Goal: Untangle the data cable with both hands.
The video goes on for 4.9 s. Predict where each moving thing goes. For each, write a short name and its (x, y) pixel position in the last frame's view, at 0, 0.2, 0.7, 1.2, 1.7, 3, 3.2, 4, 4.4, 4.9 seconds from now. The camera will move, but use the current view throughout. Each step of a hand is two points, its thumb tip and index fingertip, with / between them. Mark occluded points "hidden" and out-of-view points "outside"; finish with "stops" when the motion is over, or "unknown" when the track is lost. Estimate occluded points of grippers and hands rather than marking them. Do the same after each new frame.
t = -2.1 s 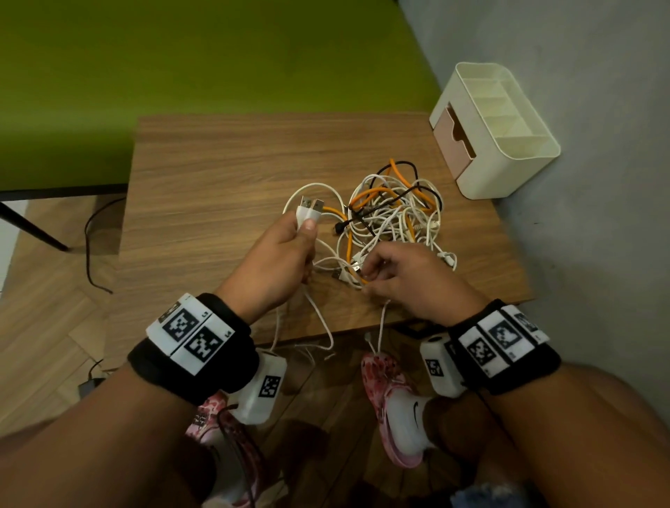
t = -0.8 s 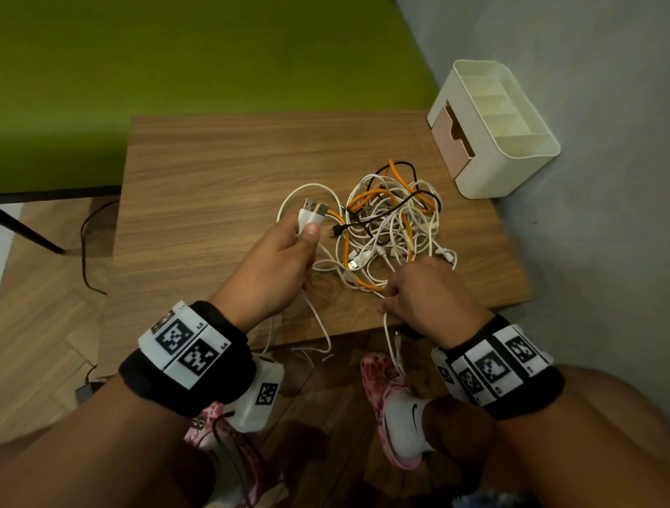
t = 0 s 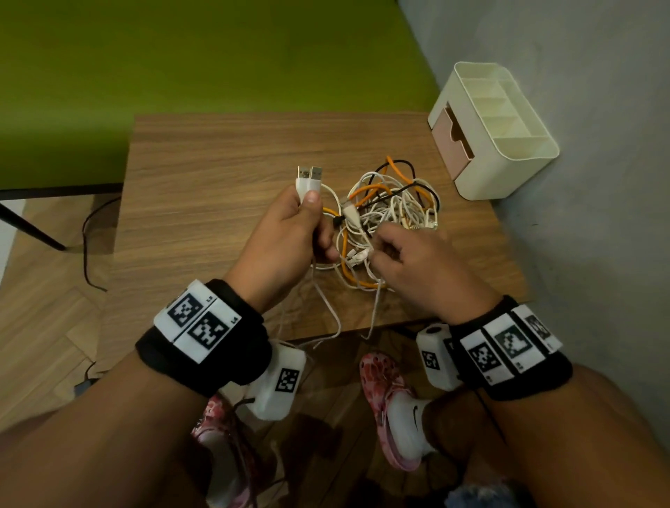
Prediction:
tangled bunch of white, orange and black cables: (375, 214) (375, 213) (358, 223) (383, 199) (360, 226) (344, 227) (342, 227) (353, 230) (343, 231) (351, 231)
left hand: (313, 190)/(323, 210) (310, 190)/(317, 210) (299, 183)/(315, 200) (342, 193)/(351, 217) (217, 113)/(243, 144) (269, 169)/(272, 202) (292, 177)/(295, 199) (294, 189)/(296, 215) (288, 169)/(304, 178) (350, 243)/(355, 248)
right hand: (370, 248)/(376, 256) (370, 242)/(362, 239) (381, 197)/(375, 200) (343, 226)/(342, 242) (375, 237)/(375, 245) (353, 242)/(354, 248) (344, 255)/(344, 260) (373, 213)/(375, 228) (356, 241)/(357, 243) (365, 215)/(364, 223)

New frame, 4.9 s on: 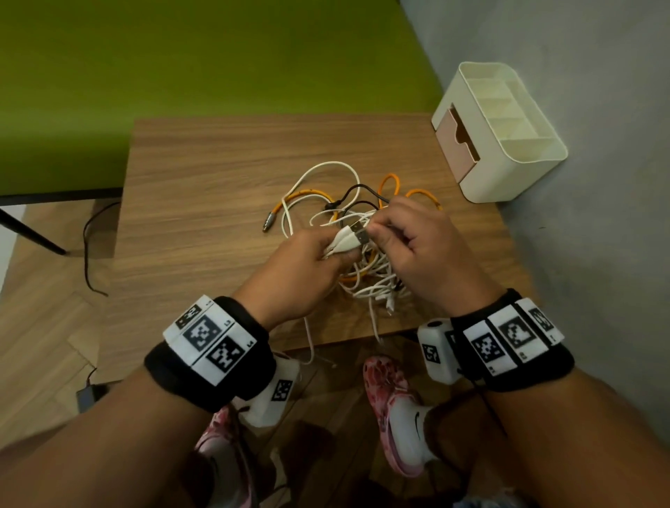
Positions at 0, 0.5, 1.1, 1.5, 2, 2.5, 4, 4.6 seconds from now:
tangled bunch of white, orange and black cables: (356, 239) (354, 239) (346, 251) (351, 241) (344, 246) (347, 247) (351, 247) (353, 255)
left hand: (356, 250)/(360, 256) (285, 223)/(286, 239) (339, 223)/(347, 252) (290, 190)/(290, 217) (282, 185)/(290, 208) (306, 183)/(308, 214) (285, 192)/(297, 226) (342, 230)/(334, 256)
right hand: (371, 222)/(370, 230) (381, 216)/(375, 225) (355, 236)/(355, 248) (375, 226)/(388, 244) (369, 220)/(364, 228) (364, 225)/(363, 222) (387, 212)/(373, 208) (364, 235)/(364, 241)

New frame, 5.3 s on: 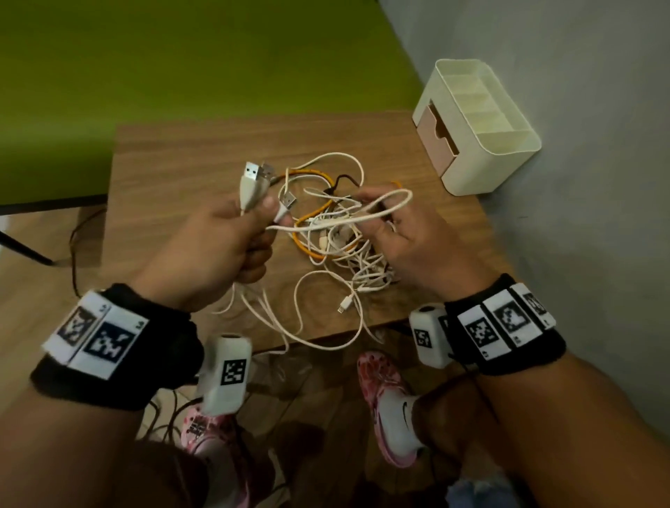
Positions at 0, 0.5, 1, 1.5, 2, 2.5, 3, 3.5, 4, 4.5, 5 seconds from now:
tangled bunch of white, orange and black cables: (333, 235) (356, 250) (377, 289) (375, 285) (340, 236) (333, 226) (333, 235) (321, 232) stops
left hand: (275, 198)/(284, 225) (297, 198)/(314, 226) (435, 294)/(453, 328) (357, 262)/(384, 310) (351, 253)/(366, 284) (342, 255)/(342, 290) (253, 178)/(267, 207) (260, 183)/(275, 216) (277, 186)/(288, 221) stops
right hand: (356, 212)/(350, 200) (399, 288)/(429, 315) (468, 413)/(447, 285) (394, 350)/(387, 303) (351, 260)/(339, 214) (341, 277)/(333, 251) (359, 226)/(360, 226) (334, 230)/(337, 225) (327, 258)/(343, 251) (351, 245)/(335, 243) (324, 217)/(318, 211)

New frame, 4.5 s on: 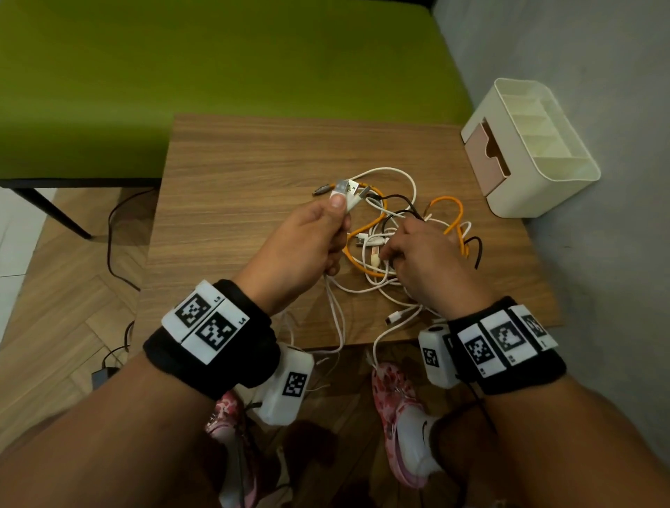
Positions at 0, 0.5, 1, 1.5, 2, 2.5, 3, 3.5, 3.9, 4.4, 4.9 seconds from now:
tangled bunch of white, orange and black cables: (377, 237) (376, 239) (375, 238) (381, 222) (384, 224) (379, 236) (384, 237) (392, 245) (396, 247) (390, 244) (401, 237)
right hand: (392, 256)/(376, 252) (376, 226)/(369, 219) (378, 236)/(375, 230) (370, 274)/(352, 257) (374, 268)/(369, 260) (393, 220)/(386, 208) (406, 215)/(397, 240) (393, 223)/(394, 223) (394, 225)/(409, 232) (403, 241)/(393, 248) (388, 265)/(393, 272)

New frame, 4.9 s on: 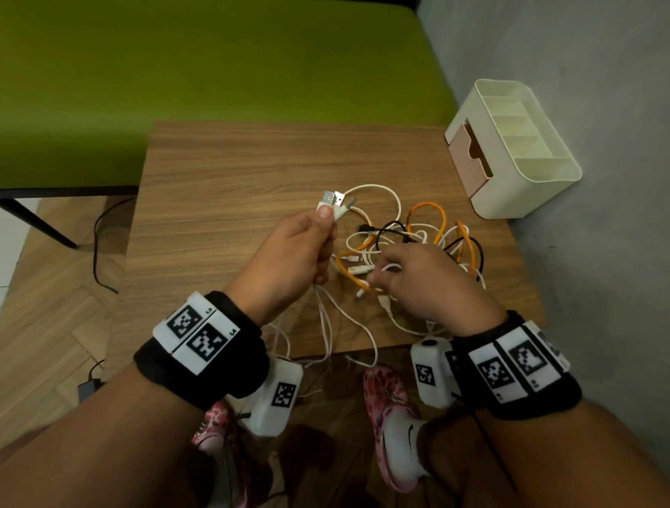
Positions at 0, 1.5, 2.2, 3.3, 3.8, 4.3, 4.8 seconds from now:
tangled bunch of white, orange and black cables: (379, 243) (364, 251) (377, 231) (383, 261) (367, 251) (369, 264) (366, 257)
left hand: (328, 206)/(334, 239) (334, 211)/(359, 225) (300, 173)/(320, 203) (380, 228)/(366, 238) (292, 191)/(288, 197) (366, 246)/(367, 245) (308, 219)/(313, 225)
right hand: (368, 272)/(374, 278) (346, 234)/(345, 224) (343, 247)/(343, 255) (388, 221)/(383, 232) (382, 239)/(380, 247) (369, 231)/(363, 237) (391, 215)/(385, 223)

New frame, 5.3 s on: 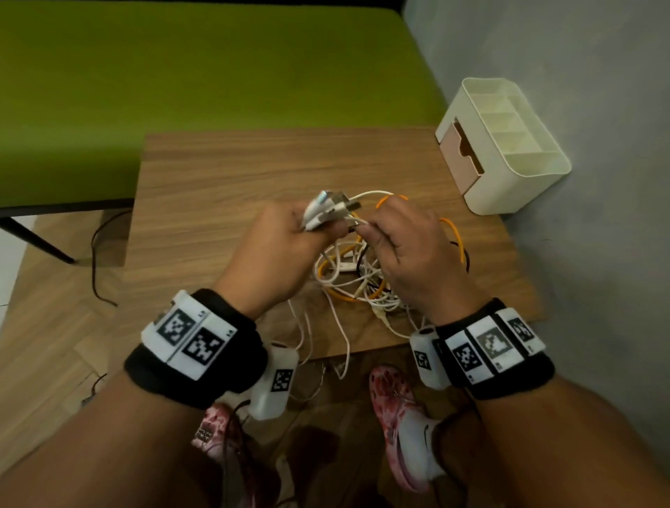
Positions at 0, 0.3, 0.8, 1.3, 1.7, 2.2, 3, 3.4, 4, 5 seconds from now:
tangled bunch of white, orange and black cables: (354, 262) (359, 254) (353, 258) (357, 259) (372, 251) (365, 262) (359, 255) (349, 260) (346, 255) (398, 315)
left hand: (344, 224)/(343, 234) (301, 214)/(302, 228) (310, 215)/(307, 234) (333, 212)/(330, 240) (307, 226)/(304, 246) (335, 202)/(351, 212) (298, 203)/(308, 225) (318, 202)/(330, 206) (301, 178)/(306, 202) (395, 232)/(384, 252)
right hand: (361, 223)/(363, 230) (388, 220)/(380, 211) (362, 241)/(357, 249) (360, 225)/(369, 246) (398, 201)/(390, 199) (369, 226)/(363, 215) (376, 221)/(366, 213) (357, 237)/(348, 235) (365, 228)/(353, 222) (416, 331)/(407, 320)

